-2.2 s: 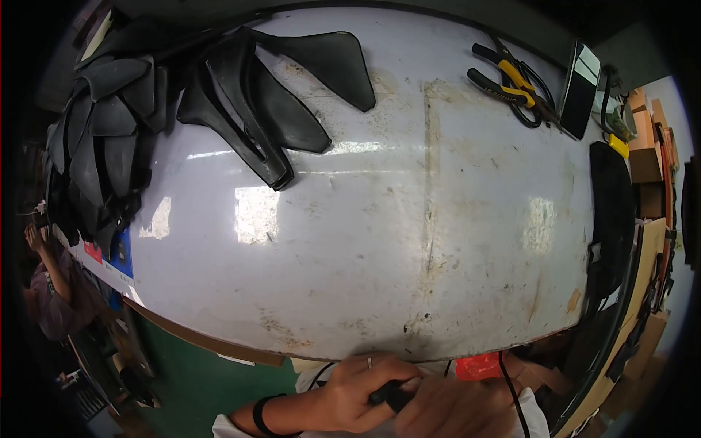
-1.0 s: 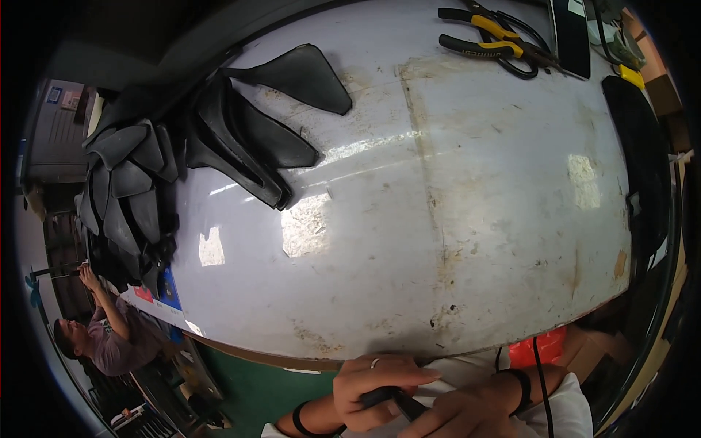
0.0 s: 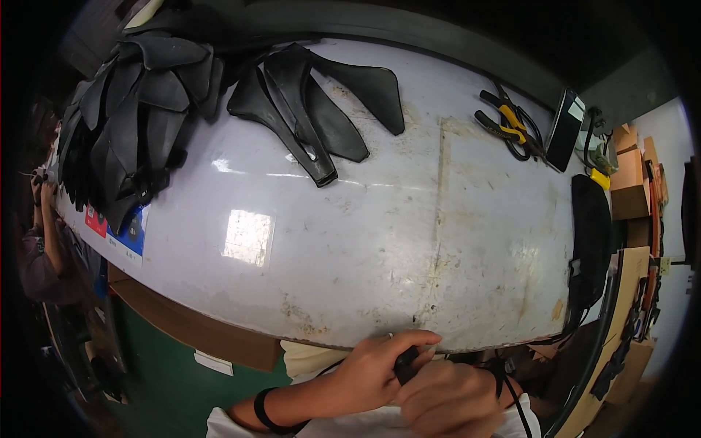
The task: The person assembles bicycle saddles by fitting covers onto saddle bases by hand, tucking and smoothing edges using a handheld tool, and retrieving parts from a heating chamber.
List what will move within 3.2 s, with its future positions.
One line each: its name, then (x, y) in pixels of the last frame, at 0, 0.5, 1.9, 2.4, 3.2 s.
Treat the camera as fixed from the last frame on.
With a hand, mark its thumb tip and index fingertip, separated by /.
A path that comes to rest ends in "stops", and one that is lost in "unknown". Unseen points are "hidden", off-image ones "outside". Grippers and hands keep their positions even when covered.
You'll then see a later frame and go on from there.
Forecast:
black plastic saddle base: (406, 362) (409, 356) (393, 320) (385, 320) (427, 327)
tapered yellowish smoothing tool: (441, 394) (441, 392) (497, 275) stops
left hand: (425, 361)/(436, 333) (430, 359)/(436, 336) (390, 313)/(338, 250) (390, 332)/(379, 290) (412, 324)/(392, 286)
right hand: outside/(438, 436) outside (468, 350)/(464, 335) (452, 367)/(454, 350) (455, 338)/(444, 333)

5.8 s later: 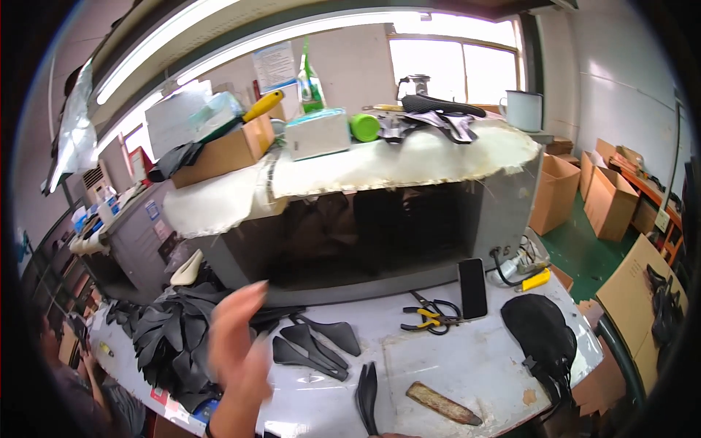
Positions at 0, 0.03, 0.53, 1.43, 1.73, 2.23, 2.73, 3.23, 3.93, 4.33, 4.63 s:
black plastic saddle base: (367, 399) (365, 400) (410, 381) hidden hidden hidden hidden hidden (380, 428) (375, 428) (368, 407)
black saddle cover: hidden hidden hidden (305, 372) (299, 369) (309, 369) (304, 365) (304, 375) (286, 429) (374, 437) outside
bunch of brownish saddle covers: (320, 221) (320, 221) (320, 221) (320, 221) (320, 221) (320, 221) (322, 229) (323, 238) (331, 254) stops
left hand: (262, 346)/(254, 308) (283, 306)/(278, 278) (341, 267)/(343, 254) (300, 351)/(310, 368) (297, 350)/(306, 363) (306, 349)/(319, 360) (304, 355)/(315, 357) (301, 351)/(314, 358) (288, 398)/(311, 406) (371, 433)/(360, 408) (361, 429)/(353, 401)
right hand: outside outside/(369, 435) (455, 401)/(460, 386) (379, 260)/(381, 254) (377, 282)/(389, 271) (341, 270)/(355, 244) (316, 241)/(330, 230) (352, 249)/(350, 242) outside/(381, 434) outside/(389, 405) outside/(376, 411)

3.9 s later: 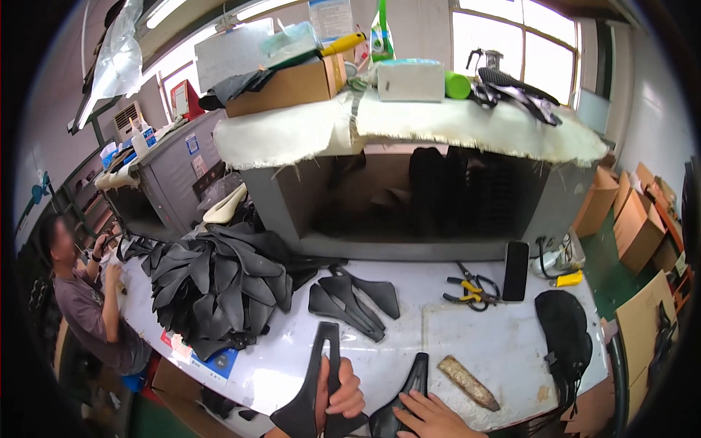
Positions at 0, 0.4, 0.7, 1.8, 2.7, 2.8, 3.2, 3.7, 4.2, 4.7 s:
black plastic saddle base: (405, 399) (417, 399) (418, 376) (408, 383) (403, 398) (404, 397) (403, 402) (404, 414) (405, 428) (405, 429)
black saddle cover: (318, 392) (416, 410) (407, 416) (410, 416) (403, 401) (404, 400) (403, 403) (405, 404) (418, 413) (417, 414)
left hand: (326, 357)/(351, 369) (410, 405)/(412, 376) (404, 399)/(403, 368) (405, 427)/(404, 390) (390, 397)/(394, 378) (391, 396)/(393, 378) (395, 404)/(397, 384) (404, 410)/(402, 385) (411, 401)/(413, 371) (405, 399)/(404, 368)
right hand: (406, 430)/(404, 406) (424, 413)/(437, 375) (418, 416)/(426, 381) (416, 411)/(419, 389) (423, 393)/(419, 375) (424, 394)/(419, 376) (418, 410)/(415, 386) (414, 419)/(417, 389) outside/(424, 417) outside

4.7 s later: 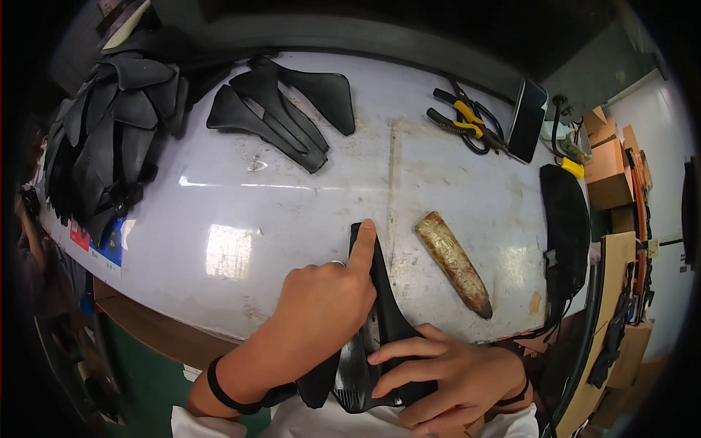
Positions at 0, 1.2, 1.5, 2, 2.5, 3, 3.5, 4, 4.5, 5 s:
black plastic saddle base: (364, 350) (359, 359) (363, 321) (357, 309) (353, 309) (348, 308) (344, 329) (318, 373) (311, 376) hidden
black saddle cover: (383, 323) (376, 324) (360, 330) (356, 318) (351, 317) (347, 314) (343, 343) (327, 386) (323, 390) (330, 391)
left hand: (361, 285)/(360, 227) (359, 287)/(361, 225) (321, 415)/(362, 360) (358, 425)/(340, 400) (353, 399)/(329, 310) (349, 400)/(335, 329) (290, 344)/(292, 313) (309, 375)/(320, 366) (306, 403)/(317, 379) (315, 416)/(315, 413)
right hand: (431, 433)/(386, 424) (401, 395)/(398, 350) (391, 395)/(392, 347) (377, 390)/(386, 333) (373, 390)/(383, 330) (376, 389)/(379, 334) (381, 401)/(386, 353) outside/(380, 411) outside/(375, 417) outside/(381, 416)

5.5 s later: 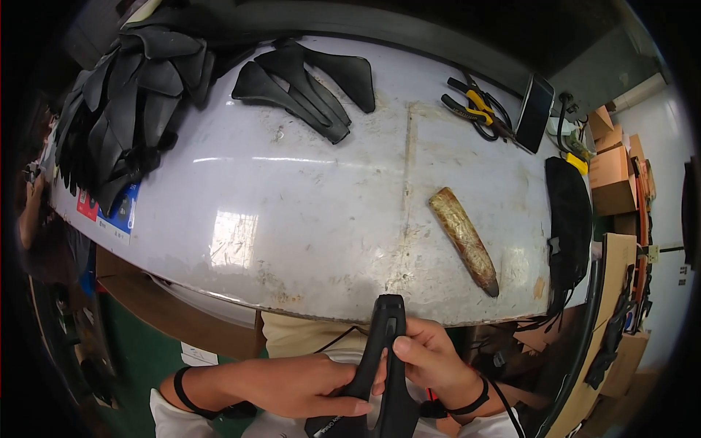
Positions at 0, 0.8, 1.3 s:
black saddle cover: (383, 378) (390, 380) (427, 348)
left hand: (369, 408)/(370, 397) (370, 417)/(353, 405) (319, 407)/(377, 349)
right hand: (402, 337)/(376, 348) (396, 399)/(394, 392) (452, 361)/(431, 355)

